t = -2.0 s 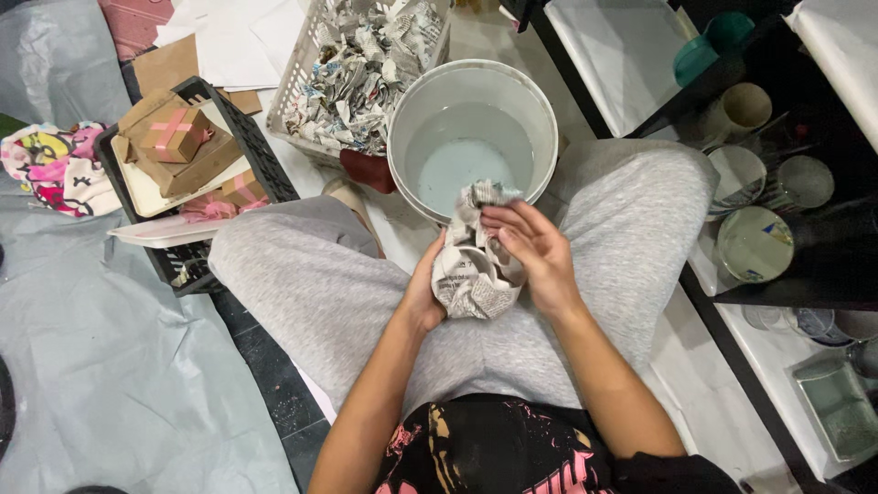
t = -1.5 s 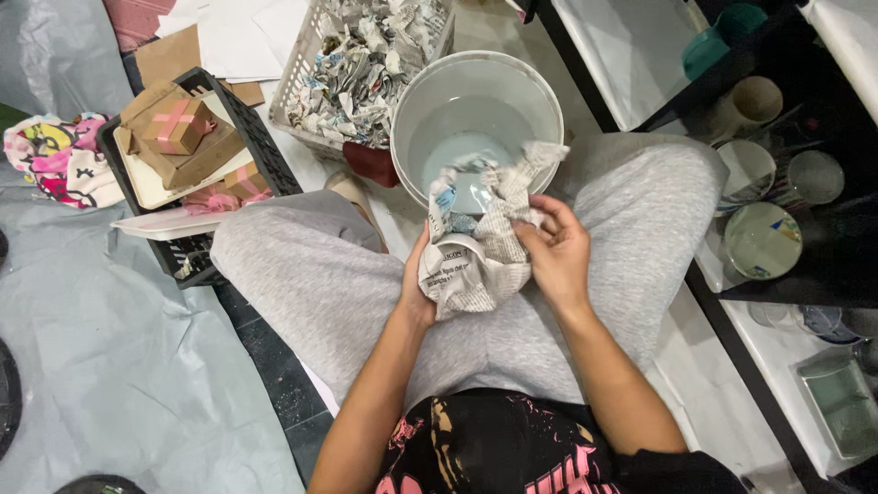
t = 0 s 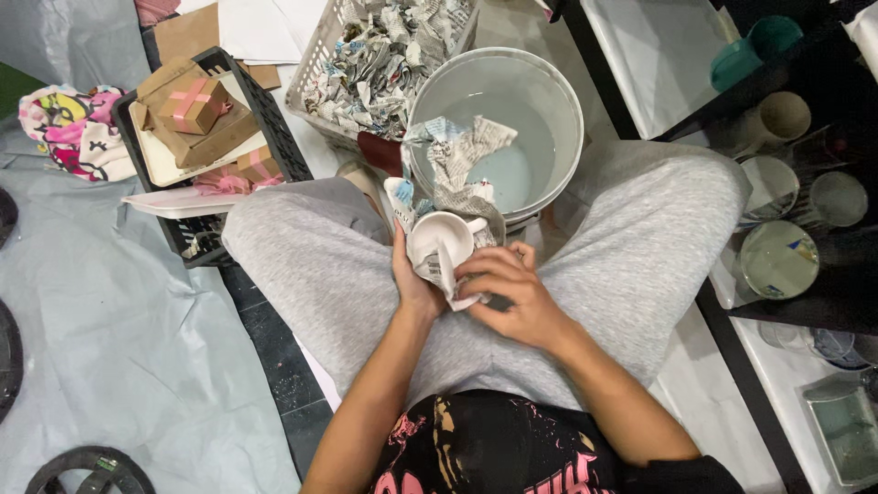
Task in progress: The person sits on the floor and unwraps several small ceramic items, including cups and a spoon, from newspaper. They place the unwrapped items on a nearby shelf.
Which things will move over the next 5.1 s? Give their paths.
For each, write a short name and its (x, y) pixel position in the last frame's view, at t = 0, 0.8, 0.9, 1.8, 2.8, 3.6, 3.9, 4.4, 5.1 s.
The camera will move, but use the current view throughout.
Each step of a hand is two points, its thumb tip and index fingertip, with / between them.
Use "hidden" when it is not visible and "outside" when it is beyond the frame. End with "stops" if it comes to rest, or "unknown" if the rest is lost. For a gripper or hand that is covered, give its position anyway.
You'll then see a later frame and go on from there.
white ceramic mug: (442, 243) (451, 243) (455, 239) (486, 275) outside outside outside hidden hidden
large crumpled newspaper sheet: (453, 206) (468, 244) (476, 234) (501, 275) (542, 300) (549, 316) (548, 306) (479, 220) (461, 193)
left hand: (392, 224)/(441, 216) (408, 225)/(452, 218) (414, 221)/(457, 218) (446, 235)/(476, 239) (518, 264)/(528, 252) (539, 305)/(546, 272) (536, 300)/(542, 263) (442, 179)/(454, 166) (412, 157)/(440, 151)
right hand: (468, 307)/(462, 298) (488, 273)/(486, 246) (487, 275)/(490, 237) (523, 305)/(525, 308) outside outside outside (560, 233)/(547, 211) (466, 295)/(463, 219)

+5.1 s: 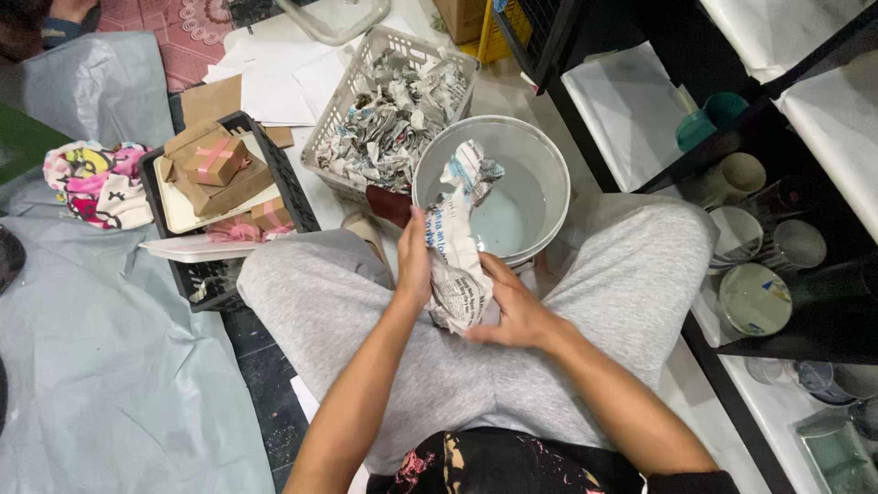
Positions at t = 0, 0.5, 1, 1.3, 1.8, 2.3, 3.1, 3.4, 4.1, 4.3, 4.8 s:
large crumpled newspaper sheet: (460, 244) (497, 255) (508, 270) (512, 253) (527, 235) (497, 219) (477, 229) (502, 238) (511, 234) (504, 227) (477, 247)
left hand: (416, 213)/(440, 209) (463, 240)/(469, 222) (495, 275)/(489, 227) (478, 261)/(482, 214) (490, 281)/(478, 207) (449, 236)/(454, 232) (410, 233)/(417, 214) (414, 232)/(418, 231) (455, 248)/(452, 230) (453, 230)/(446, 211) (449, 232)/(461, 226)
right hand: (465, 337)/(461, 267) (534, 255)/(512, 239) (546, 253)/(511, 238) (551, 235)/(539, 218) (591, 204)/(561, 197) (582, 217)/(569, 209) (557, 230)/(559, 214) (587, 222)/(589, 211) (590, 223)/(590, 215) (578, 229)/(578, 222) (470, 320)/(464, 310)

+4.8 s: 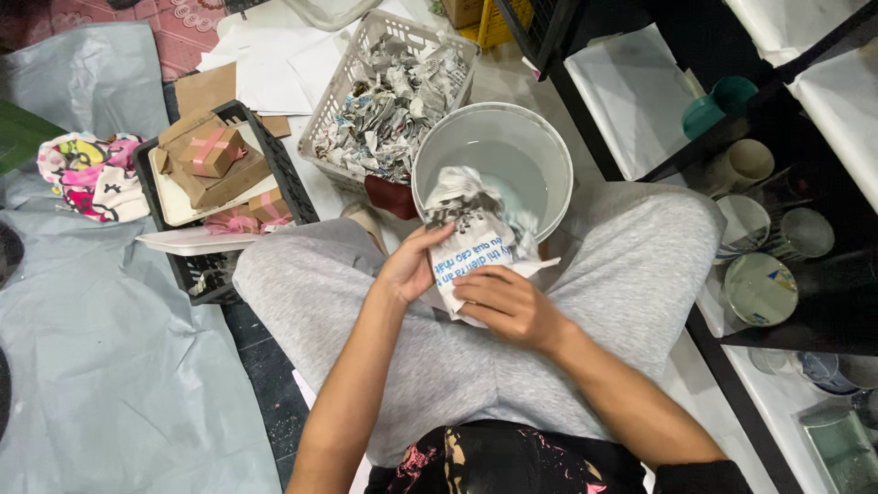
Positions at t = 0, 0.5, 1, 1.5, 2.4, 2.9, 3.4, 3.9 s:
large crumpled newspaper sheet: (476, 240) (481, 226) (500, 262) (486, 272) (486, 242) (472, 265) (475, 275) (461, 281)
left hand: (448, 224)/(460, 219) (449, 244)/(454, 219) (468, 256)/(488, 260) (487, 277)/(490, 232) (477, 248)/(469, 215) (482, 259)/(469, 196) (479, 253)/(484, 242) (464, 262)/(461, 218)
right hand: (468, 314)/(463, 304) (479, 290)/(474, 286) (532, 229)/(537, 217) (496, 251)/(495, 237) (528, 230)/(521, 211) (490, 257)/(490, 253) (486, 259)/(500, 221) (461, 311)/(457, 243)

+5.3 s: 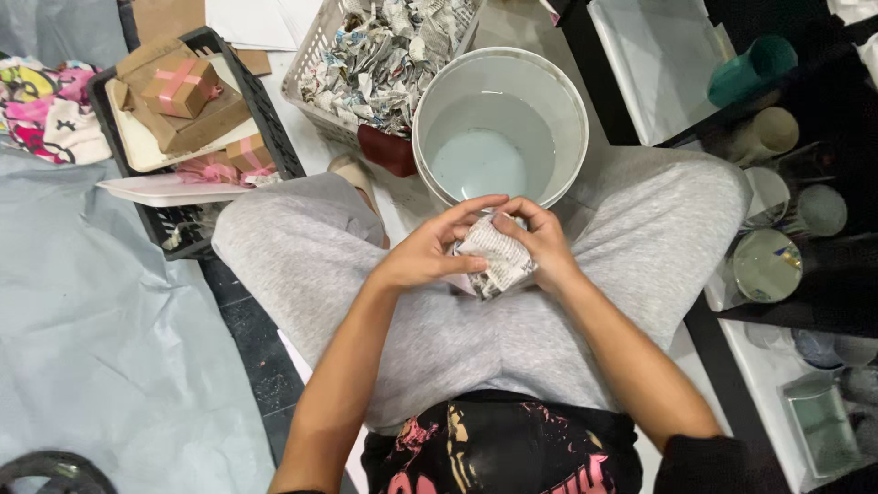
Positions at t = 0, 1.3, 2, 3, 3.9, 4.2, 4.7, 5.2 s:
large crumpled newspaper sheet: (494, 255) (535, 14) (378, 38) hidden hidden hidden hidden hidden
left hand: (486, 272)/(501, 198) (510, 70)/outside (450, 114)/(442, 107) (460, 115)/(459, 83) (682, 195)/(688, 192) (679, 105)/(696, 81) (641, 113)/(649, 103) (622, 115)/(629, 104)
right hand: (499, 223)/(498, 220) (551, 35)/(546, 40) (394, 54)/(388, 53) (459, 58)/(450, 49) (648, 177)/(648, 151) (796, 32)/outside unknown

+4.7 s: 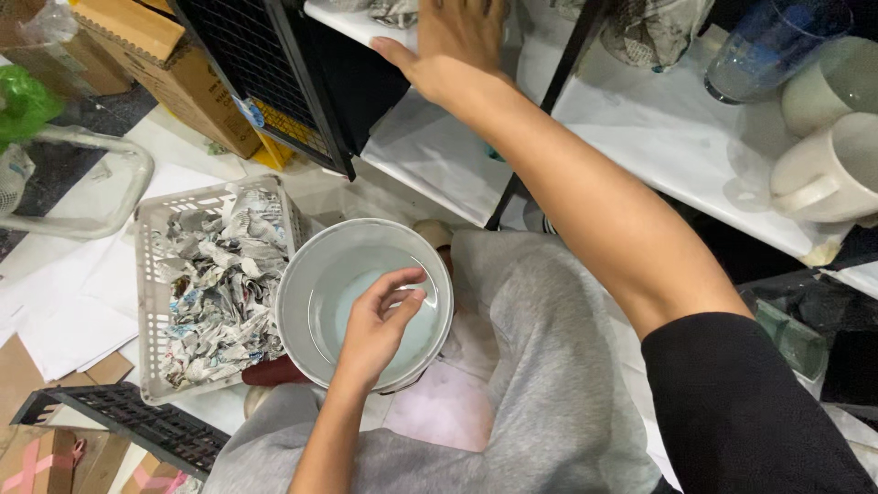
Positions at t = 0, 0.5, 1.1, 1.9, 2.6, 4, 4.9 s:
small crumpled newspaper sheet: (392, 11) (412, 171) (433, 348) (437, 393) (436, 389) (437, 387) (446, 382)
left hand: (419, 297)/(421, 275) (408, 305)/(409, 284) (436, 399)/(431, 350) (423, 384)/(427, 369) (405, 378)/(415, 374) (405, 374)/(406, 361) (423, 394)/(424, 365)

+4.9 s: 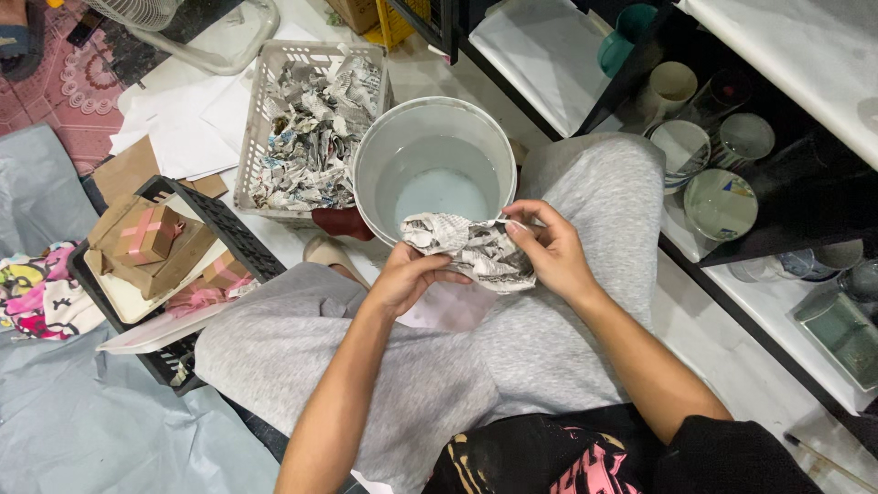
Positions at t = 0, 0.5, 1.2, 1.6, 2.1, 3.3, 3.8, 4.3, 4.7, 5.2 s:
small crumpled newspaper sheet: (469, 250) (459, 273) (469, 294) (436, 336) (453, 246) (450, 246) (469, 228) (466, 233) (402, 199) (404, 203)
yellow ceramic soup spoon: hidden hidden hidden hidden hidden hidden (461, 257) (439, 250) (428, 233) (480, 199)
left hand: (445, 255)/(454, 233) (445, 252)/(443, 232) (460, 253)/(461, 234) (469, 292)/(477, 274) (393, 231)/(439, 204) (474, 268)/(471, 244) (463, 258)/(460, 234) (443, 251)/(442, 225) (432, 235)/(431, 228) (420, 225)/(423, 215)
right hand: (508, 231)/(503, 214) (464, 271)/(465, 226) (484, 251)/(484, 204) (481, 288)/(465, 265) (503, 229)/(499, 219) (473, 252)/(475, 234) (536, 197)/(528, 190) (551, 191)/(547, 184) (474, 254)/(478, 234) (490, 232)/(480, 225)

